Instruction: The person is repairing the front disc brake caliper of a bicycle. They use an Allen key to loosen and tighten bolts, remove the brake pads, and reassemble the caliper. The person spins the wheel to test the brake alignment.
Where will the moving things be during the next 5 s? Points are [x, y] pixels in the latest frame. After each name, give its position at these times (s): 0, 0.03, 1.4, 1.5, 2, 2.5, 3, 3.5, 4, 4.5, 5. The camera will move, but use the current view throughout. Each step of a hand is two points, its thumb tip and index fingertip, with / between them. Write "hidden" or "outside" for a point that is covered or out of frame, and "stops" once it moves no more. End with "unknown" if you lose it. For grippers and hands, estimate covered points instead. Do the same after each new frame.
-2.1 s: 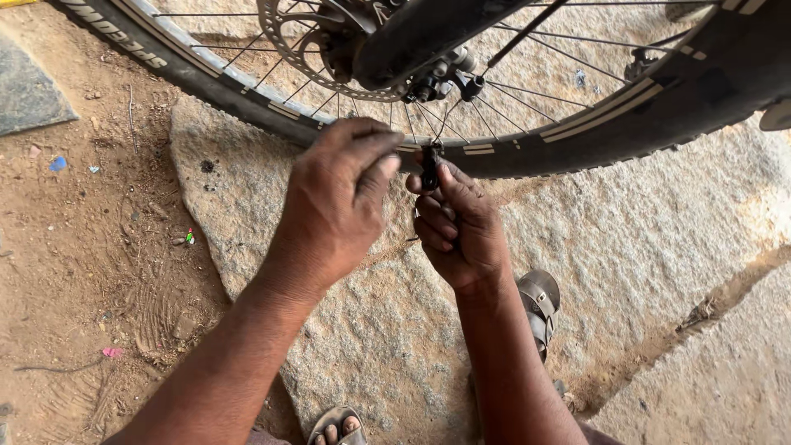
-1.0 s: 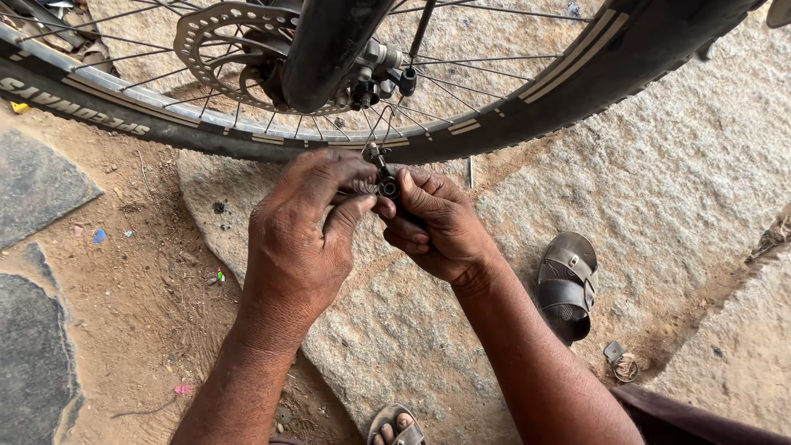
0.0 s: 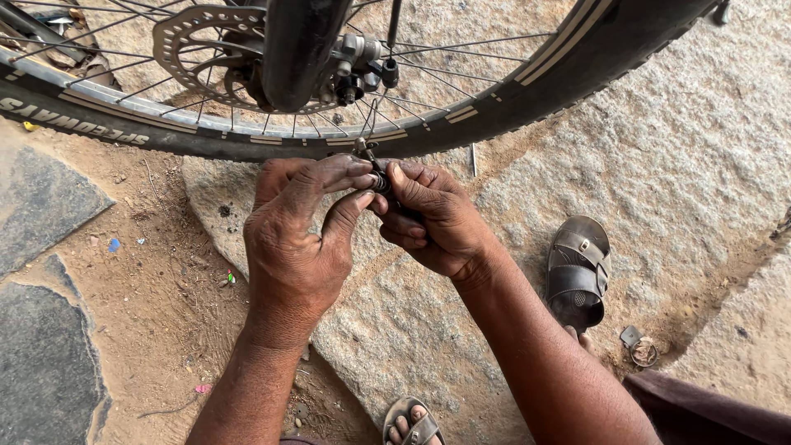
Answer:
black brake caliper lever arm: [374, 168] [375, 168] [363, 171] [363, 171] [368, 159] [366, 162] [378, 160] [388, 162] [391, 157] [396, 166] [387, 157]
small metal coil spring: [378, 182] [379, 181] [359, 188] [359, 188] [355, 182] [352, 176] [360, 173] [367, 169] [369, 172] [371, 176] [379, 177]
left hand: [367, 195]/[357, 163] [367, 194]/[357, 164] [355, 203]/[337, 185] [353, 204]/[336, 184] [359, 196]/[366, 175] [341, 180]/[348, 165] [350, 173]/[356, 155] [357, 174]/[366, 156] [370, 179]/[376, 157] [369, 183]/[369, 152] [370, 184]/[361, 160]
right hand: [399, 167]/[382, 185] [399, 167]/[382, 186] [387, 173]/[365, 187] [384, 175]/[361, 185] [388, 172]/[371, 185] [383, 190]/[356, 169] [371, 227]/[361, 163] [380, 226]/[375, 164] [404, 172]/[392, 169] [412, 162]/[393, 166] [404, 161]/[386, 165]

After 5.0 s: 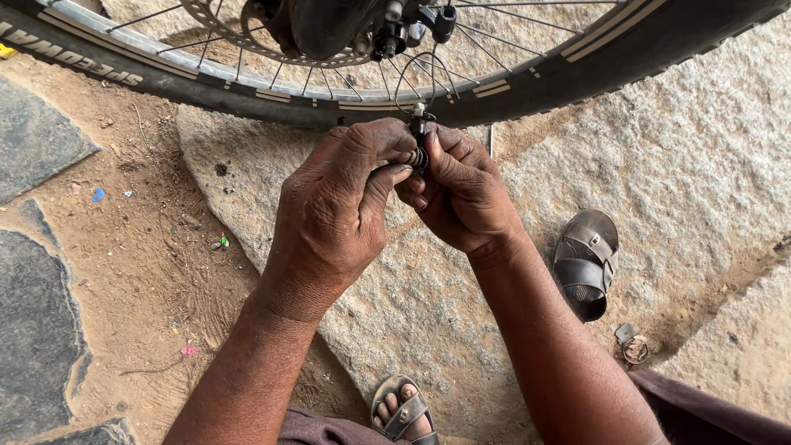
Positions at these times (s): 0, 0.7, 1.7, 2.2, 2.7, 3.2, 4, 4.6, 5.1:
black brake caliper lever arm: [419, 133] [415, 126] [417, 130] [422, 121] [426, 103] [431, 43] [421, 99] hidden hidden
small metal coil spring: [418, 157] [415, 158] [429, 162] [405, 139] [402, 99] [400, 55] [410, 87] hidden hidden
left hand: [405, 164]/[401, 135] [397, 168]/[418, 133] [410, 176]/[426, 146] [394, 150]/[388, 131] [402, 109]/[392, 75] [395, 79]/[395, 60] [401, 111]/[398, 75] [412, 82]/[400, 57] [421, 89]/[420, 57]
right hand: [438, 140]/[418, 143] [432, 137]/[408, 130] [447, 137]/[427, 151] [430, 131]/[413, 132] [431, 114]/[417, 114] [432, 64]/[429, 65] [425, 120]/[424, 104] [443, 92]/[425, 93] [431, 103]/[413, 84]

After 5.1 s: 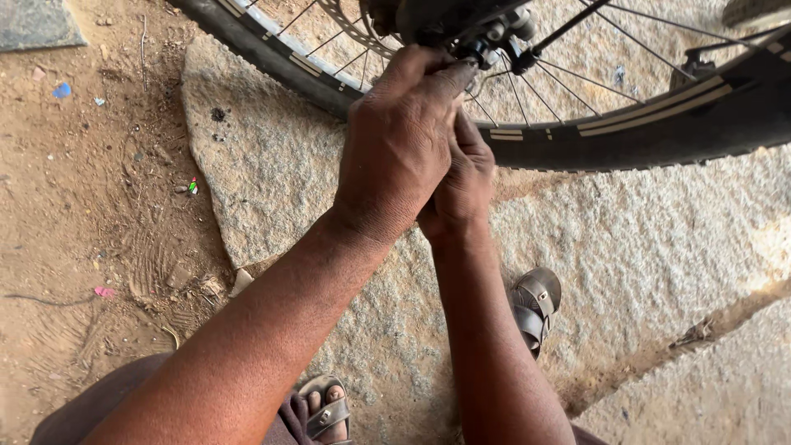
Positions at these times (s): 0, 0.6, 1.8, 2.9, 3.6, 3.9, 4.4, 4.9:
left hand: [457, 96]/[467, 68] [468, 88]/[463, 68] [462, 72]/[455, 63] [460, 64]/[429, 49] [456, 83]/[429, 58] [453, 82]/[425, 52] [458, 70]/[438, 52] [444, 58]/[419, 42]
right hand: [451, 116]/[439, 94] [450, 101]/[435, 94] [499, 91]/[469, 84] [426, 129]/[423, 122] [414, 151]/[404, 150] [514, 114]/[519, 93] [455, 109]/[476, 92] [455, 102]/[474, 85]

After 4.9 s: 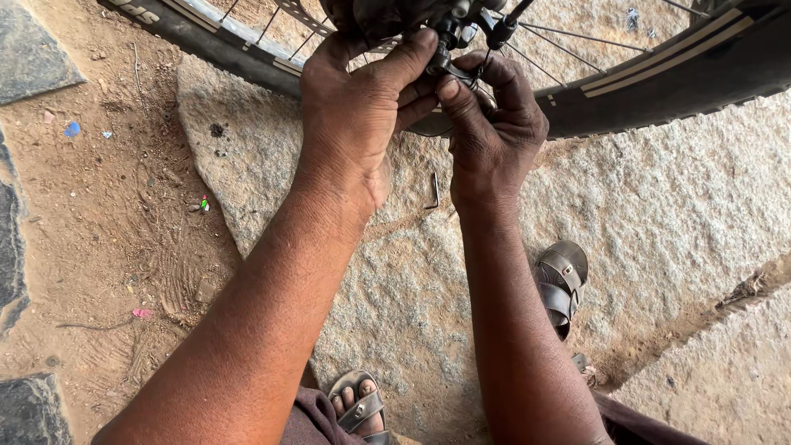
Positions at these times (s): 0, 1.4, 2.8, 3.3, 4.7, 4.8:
left hand: [424, 44]/[399, 29] [400, 73]/outside [424, 84]/outside [409, 82]/outside [383, 94]/outside [381, 93]/outside
right hand: [446, 87]/[465, 65] [441, 64]/[461, 50] [396, 167]/[384, 146] [411, 168]/[409, 144] [430, 90]/[443, 84] [429, 86]/[442, 82]

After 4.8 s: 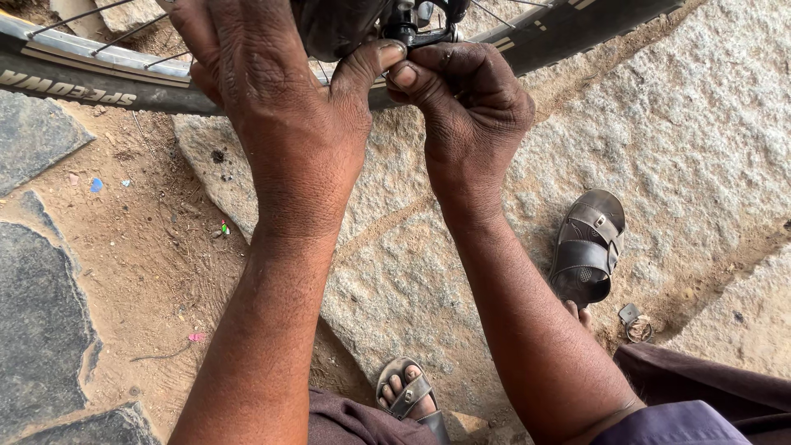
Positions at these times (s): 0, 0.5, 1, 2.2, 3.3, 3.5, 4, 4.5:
dark Allen key: hidden hidden hidden hidden [439, 159] [416, 173] [436, 110] [422, 89]
left hand: [364, 86]/outside [347, 84]/outside [375, 75]/outside [365, 54]/outside [390, 71]/outside [389, 73]/outside [392, 83]/outside [385, 80]/outside
right hand: [408, 70]/[420, 61] [406, 59]/[428, 66] [401, 62]/[427, 63] [441, 24]/[419, 29] [437, 169]/[443, 169] [423, 183]/[424, 170] [444, 142]/[448, 145] [417, 115]/[427, 118]

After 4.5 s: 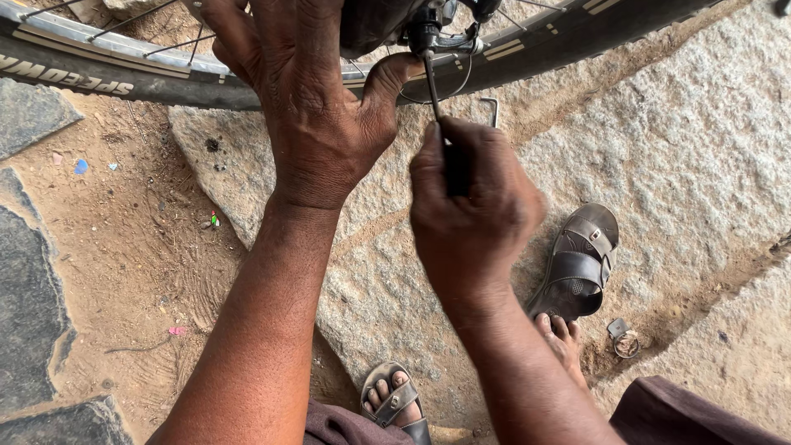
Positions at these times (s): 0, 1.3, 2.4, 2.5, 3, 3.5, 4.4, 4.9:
black brake caliper lever arm: [452, 43] [470, 48] [469, 55] stops
dark Allen key: [433, 91] [430, 116] [445, 96] [447, 96] [447, 100] [448, 99] [449, 95] [443, 82]
left hand: [394, 79]/outside [440, 63]/outside [393, 91]/[315, 73] [371, 96]/[291, 85] [421, 110]/[402, 59] [389, 83]/[442, 102] [421, 94]/[409, 129] [402, 79]/outside
right hand: [430, 118]/[439, 122] [425, 132]/[417, 114] [453, 124]/[435, 117] [455, 126]/[436, 119] [456, 129]/[441, 124] [458, 132]/[446, 129] [447, 141]/[456, 108] [445, 127]/[443, 101]

